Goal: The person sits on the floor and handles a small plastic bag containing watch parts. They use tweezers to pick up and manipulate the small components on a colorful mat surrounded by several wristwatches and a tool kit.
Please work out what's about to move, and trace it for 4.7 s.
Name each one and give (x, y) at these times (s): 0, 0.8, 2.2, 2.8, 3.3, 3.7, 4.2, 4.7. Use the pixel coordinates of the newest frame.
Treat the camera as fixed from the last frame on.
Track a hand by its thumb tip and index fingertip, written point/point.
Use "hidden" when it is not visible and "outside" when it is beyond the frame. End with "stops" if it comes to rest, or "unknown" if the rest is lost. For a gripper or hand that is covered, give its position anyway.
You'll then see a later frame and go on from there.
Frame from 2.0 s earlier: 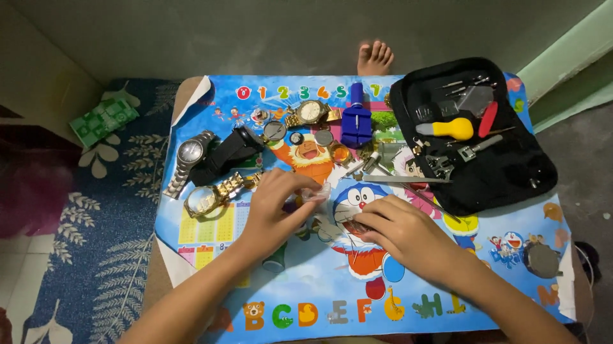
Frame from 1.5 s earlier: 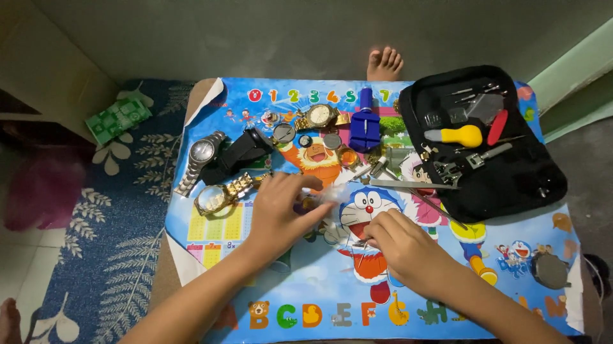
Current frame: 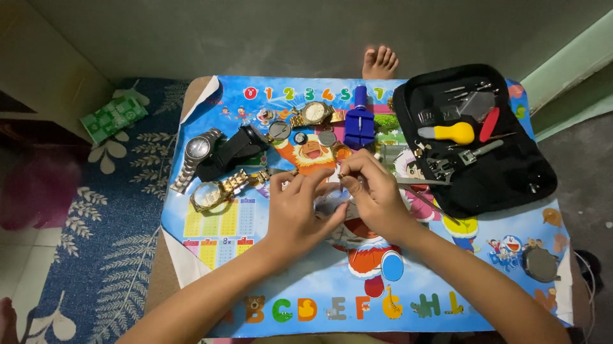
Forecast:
small clear plastic bag: (329, 189) (329, 195) (286, 172) (291, 173) stops
left hand: (348, 199)/(334, 167) (345, 197)/(330, 167) (304, 171)/(287, 147) (303, 172)/(287, 149) (306, 176)/(289, 150) stops
right hand: (343, 173)/(340, 180) (344, 185)/(337, 184) (329, 229)/(327, 227) (369, 262)/(359, 217) (379, 245)/(386, 218) (365, 233)/(360, 227) (349, 249)/(344, 212) (365, 275)/(336, 238)

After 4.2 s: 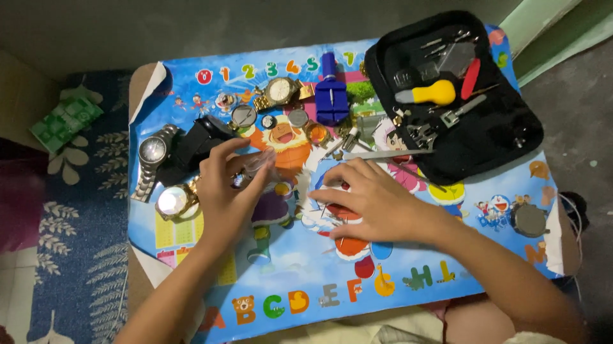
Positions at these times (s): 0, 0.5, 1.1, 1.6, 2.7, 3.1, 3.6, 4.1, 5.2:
small clear plastic bag: (257, 165) (258, 165) (257, 168) (260, 167) (260, 169) (260, 167) (262, 168) (263, 168) (303, 200)
left hand: (269, 163)/(245, 140) (271, 165)/(249, 137) (273, 165)/(257, 142) (274, 165)/(256, 143) (276, 164)/(257, 142) (278, 165)/(260, 142) (279, 169)/(261, 143) (276, 165)/(262, 145) (311, 202)/(300, 172)
right hand: (328, 235)/(319, 196) (347, 260)/(313, 226) (338, 235)/(325, 223) (337, 241)/(340, 221) (342, 228)/(331, 212) (339, 223)/(331, 211) (335, 217)/(328, 209) (348, 218)/(333, 215) (325, 194)/(322, 200)

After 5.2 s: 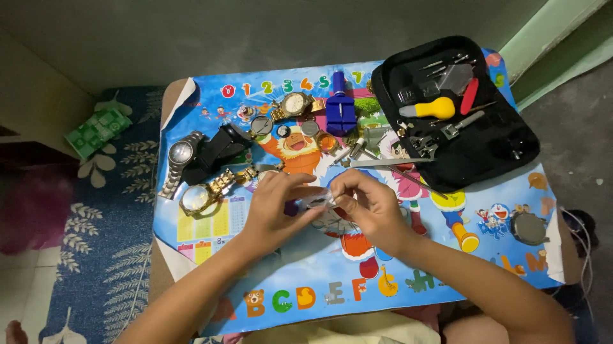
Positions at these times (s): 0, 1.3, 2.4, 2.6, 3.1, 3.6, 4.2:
small clear plastic bag: (315, 202) (316, 201) (310, 191) (294, 177) (296, 178) (292, 187) (310, 199)
left hand: (322, 204)/(313, 176) (322, 204)/(317, 180) (313, 193)/(303, 169) (298, 181)/(286, 160) (301, 183)/(287, 163) (306, 191)/(293, 167) (310, 205)/(308, 181)
right hand: (335, 196)/(333, 202) (331, 190)/(330, 192) (340, 176)/(337, 171) (330, 177)/(329, 173) (325, 181)/(326, 179) (332, 186)/(333, 189) (327, 196)/(327, 194)

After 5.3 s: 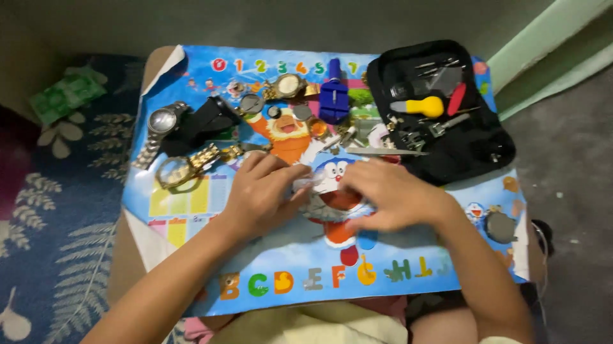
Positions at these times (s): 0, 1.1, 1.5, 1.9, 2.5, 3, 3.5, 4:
right hand: (345, 230)/(348, 190) (322, 223)/(316, 215) (336, 219)/(331, 216) (341, 237)/(332, 215) (345, 226)/(343, 202) (347, 213)/(344, 208) (354, 206)/(339, 202) (343, 201)/(339, 202)

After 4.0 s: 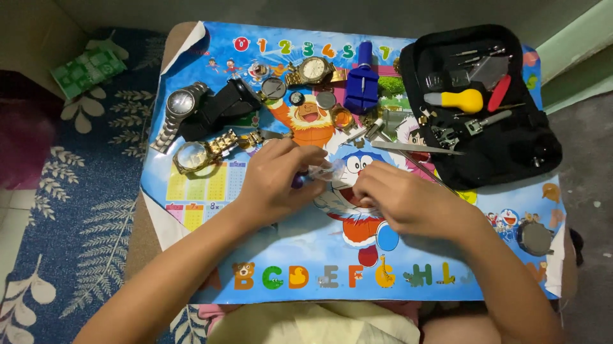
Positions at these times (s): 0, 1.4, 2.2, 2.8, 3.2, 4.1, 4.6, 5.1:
left hand: (329, 173)/(324, 154) (329, 177)/(325, 152) (326, 173)/(322, 151) (323, 176)/(320, 154) (323, 175)/(321, 154) (325, 174)/(323, 156) (324, 173)/(322, 159) (326, 180)/(324, 168)
right hand: (367, 196)/(362, 197) (355, 194)/(352, 186) (373, 211)/(370, 206) (378, 229)/(366, 209) (371, 236)/(367, 219) (382, 229)/(369, 219) (381, 224)/(373, 219) (376, 215)/(378, 219)

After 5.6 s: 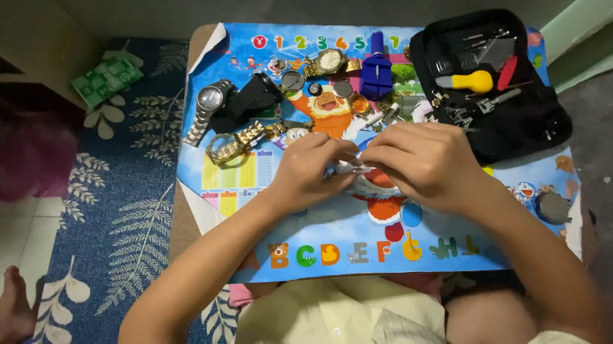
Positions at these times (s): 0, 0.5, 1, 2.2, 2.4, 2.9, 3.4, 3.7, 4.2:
small clear plastic bag: (351, 167) (351, 161) (354, 162) (355, 162) (355, 163) (357, 162) (357, 161) (361, 157) (365, 157)
metal tweezers: (465, 129) (465, 129) (465, 129) (465, 129) (465, 129) (465, 129) (424, 129) (437, 165) (415, 217)
right hand: (366, 157)/(369, 161) (389, 189)/(387, 188) (375, 189)/(383, 187) (390, 202)/(396, 202) (387, 194)/(391, 194) (408, 147)/(400, 148) (427, 129)/(428, 119) (426, 168)/(424, 163) (414, 203)/(406, 184)

